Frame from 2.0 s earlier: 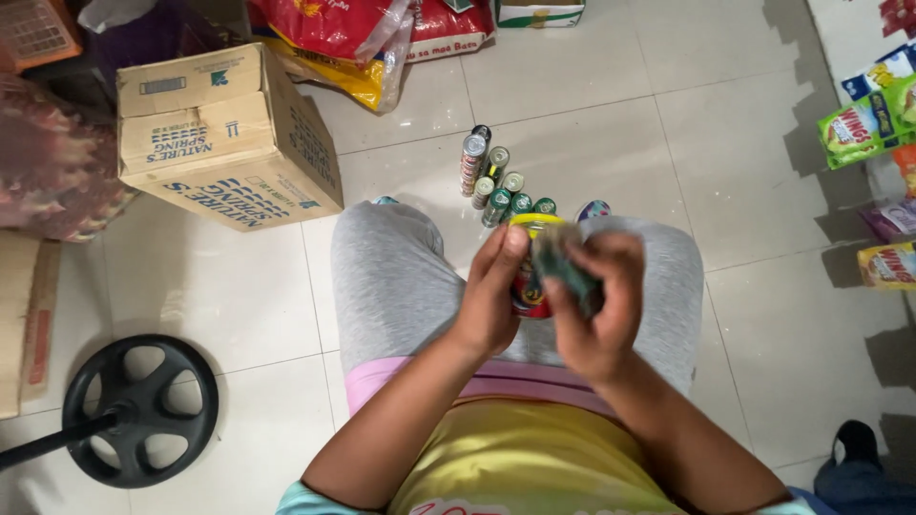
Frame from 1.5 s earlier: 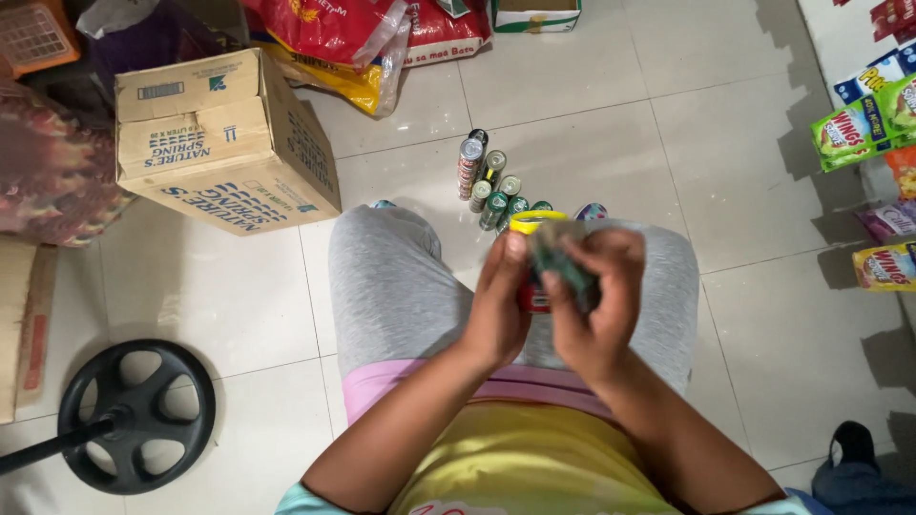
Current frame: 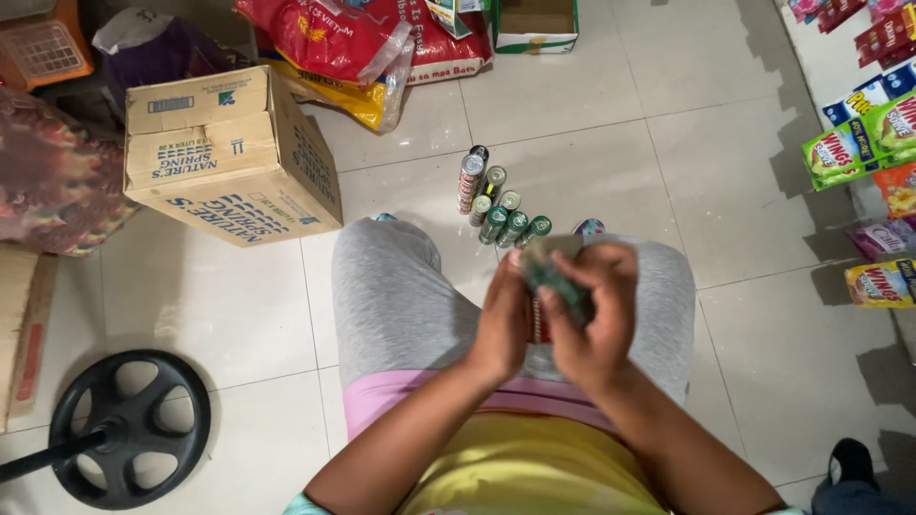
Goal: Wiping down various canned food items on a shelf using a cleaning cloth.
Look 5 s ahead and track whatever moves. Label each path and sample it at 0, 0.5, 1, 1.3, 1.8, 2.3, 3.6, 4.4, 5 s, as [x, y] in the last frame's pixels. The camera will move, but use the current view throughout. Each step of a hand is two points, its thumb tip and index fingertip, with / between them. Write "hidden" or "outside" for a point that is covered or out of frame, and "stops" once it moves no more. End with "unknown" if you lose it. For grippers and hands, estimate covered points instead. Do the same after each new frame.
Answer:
red and yellow Mega sardine can: [538, 303] [538, 307] [539, 303] [512, 275] [507, 270] [508, 285] [540, 285] [527, 285] [552, 314]
dark green cleaning cloth: [555, 280] [559, 278] [564, 263] [516, 329] [512, 321] [530, 332] [565, 301] [532, 352] [689, 285]
left hand: [513, 257]/[548, 253] [504, 255]/[552, 251] [501, 250]/[551, 242] [463, 237]/[511, 233] [456, 230]/[523, 229] [458, 229]/[506, 236] [487, 245]/[546, 250] [488, 245]/[544, 262] [587, 345]/[563, 273]
right hand: [543, 289]/[560, 261] [545, 296]/[565, 265] [552, 275]/[570, 249] [513, 350]/[515, 327] [506, 344]/[510, 321] [521, 348]/[536, 321] [556, 311]/[568, 278] [525, 368]/[532, 341] [684, 289]/[696, 257]

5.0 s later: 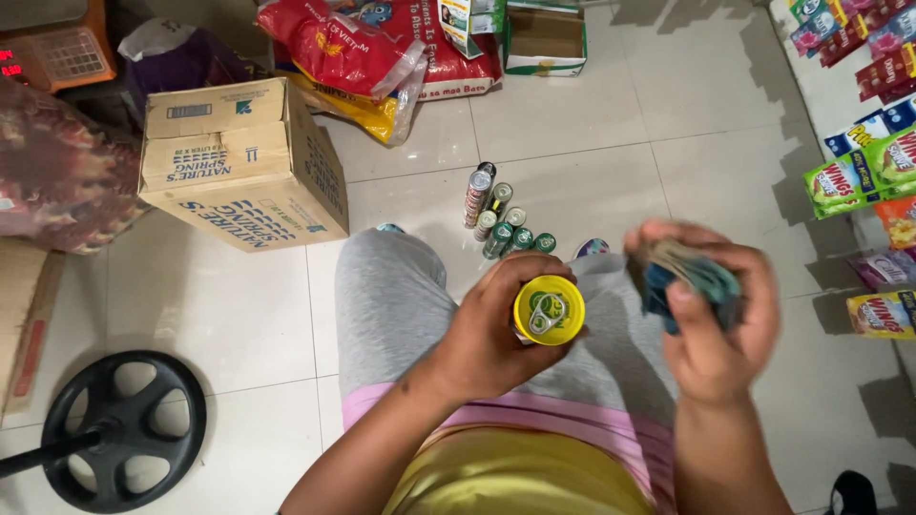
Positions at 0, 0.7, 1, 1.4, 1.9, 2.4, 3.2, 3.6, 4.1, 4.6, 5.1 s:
red and yellow Mega sardine can: [547, 312] [548, 312] [549, 338] [550, 315] [547, 310] [546, 310] [556, 302] [544, 316] [546, 301] [536, 299] [542, 315]
dark green cleaning cloth: [684, 283] [611, 341] [573, 348] [590, 363] [565, 377] [566, 366] [563, 354] [574, 335] [562, 344] [563, 347] [586, 324]
left hand: [581, 343]/[558, 271] [571, 311]/[557, 268] [572, 340]/[567, 284] [570, 326]/[560, 275] [560, 322]/[558, 278] [559, 317]/[558, 275] [561, 336]/[566, 284] [568, 325]/[557, 273] [557, 311]/[556, 268] [555, 312]/[548, 266] [560, 321]/[557, 275]
right hand: [679, 287]/[691, 255] [595, 321]/[597, 297] [561, 322]/[562, 298] [583, 345]/[576, 319] [548, 354]/[550, 327] [554, 342]/[553, 320] [553, 339]/[551, 306] [569, 322]/[561, 289] [547, 333]/[551, 306] [556, 338]/[553, 316] [573, 304]/[573, 279]

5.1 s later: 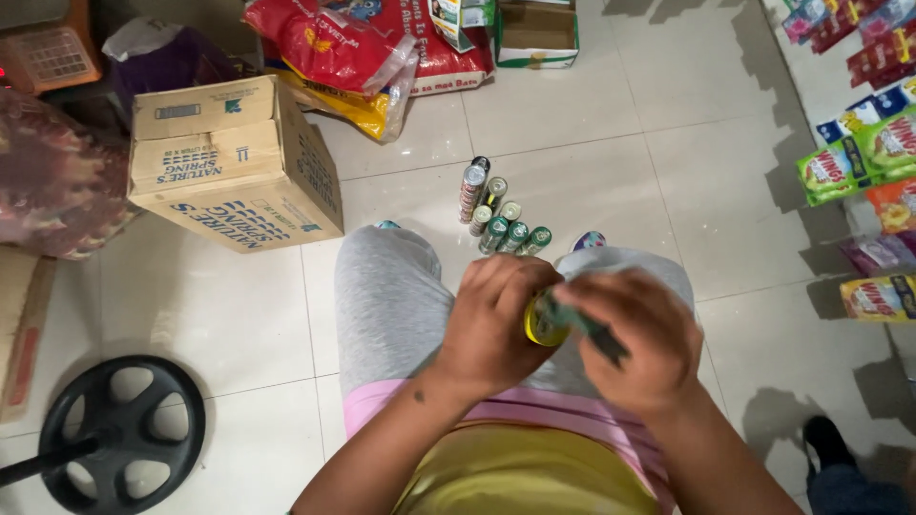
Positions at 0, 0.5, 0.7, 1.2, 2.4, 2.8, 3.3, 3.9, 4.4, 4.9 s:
red and yellow Mega sardine can: [541, 318] [533, 314] [525, 303] [485, 276] [492, 273] [481, 275] [508, 270] [527, 259] [601, 260] [835, 435]
dark green cleaning cloth: [584, 325] [571, 320] [563, 360] [611, 336] [534, 336] [532, 321] [583, 325] [638, 291] [639, 294] [850, 475]
left hand: [559, 323]/[553, 277] [553, 316]/[541, 269] [542, 306]/[533, 267] [534, 296]/[507, 256] [441, 234]/[498, 239] [431, 240]/[487, 243] [455, 223]/[508, 232] [501, 227]/[522, 206] [589, 271]/[585, 228] [800, 451]/[834, 394]
right hand: [570, 305]/[568, 281] [569, 316]/[561, 282] [561, 360]/[543, 326] [594, 349]/[604, 315] [521, 323]/[527, 304] [521, 315]/[524, 293] [569, 336]/[572, 303] [609, 287]/[604, 260] [602, 297]/[606, 260] [796, 468]/[822, 423]

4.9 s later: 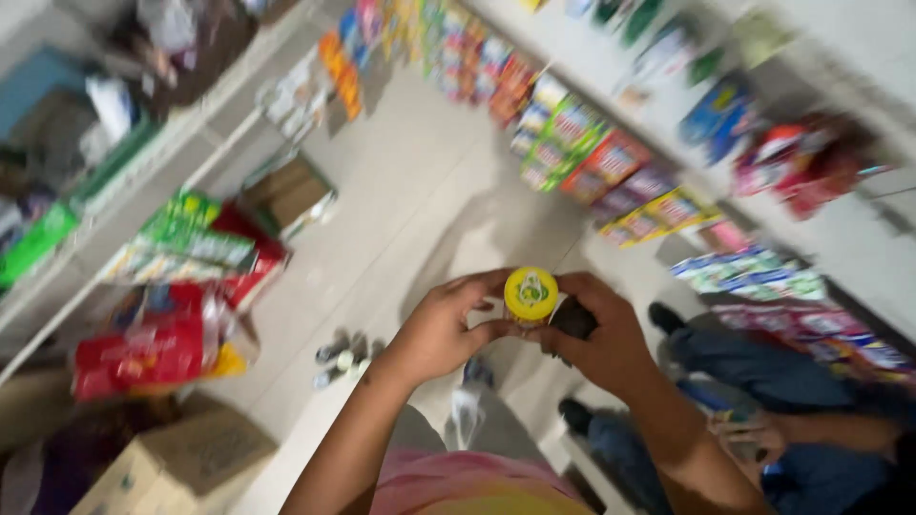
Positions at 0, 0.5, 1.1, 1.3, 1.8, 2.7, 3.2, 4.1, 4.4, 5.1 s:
red and yellow Mega sardine can: [530, 300] [603, 265] outside outside outside outside outside outside hidden hidden
dark green cleaning cloth: [572, 322] [615, 307] [906, 38] outside outside outside outside outside outside [333, 143]
left hand: [511, 325]/[515, 270] [559, 279]/[609, 230] outside outside outside outside outside outside outside [314, 118]/[324, 139]
right hand: [537, 336]/[545, 292] [572, 300]/[600, 259] [833, 29]/outside outside outside outside outside outside outside [361, 160]/[331, 89]

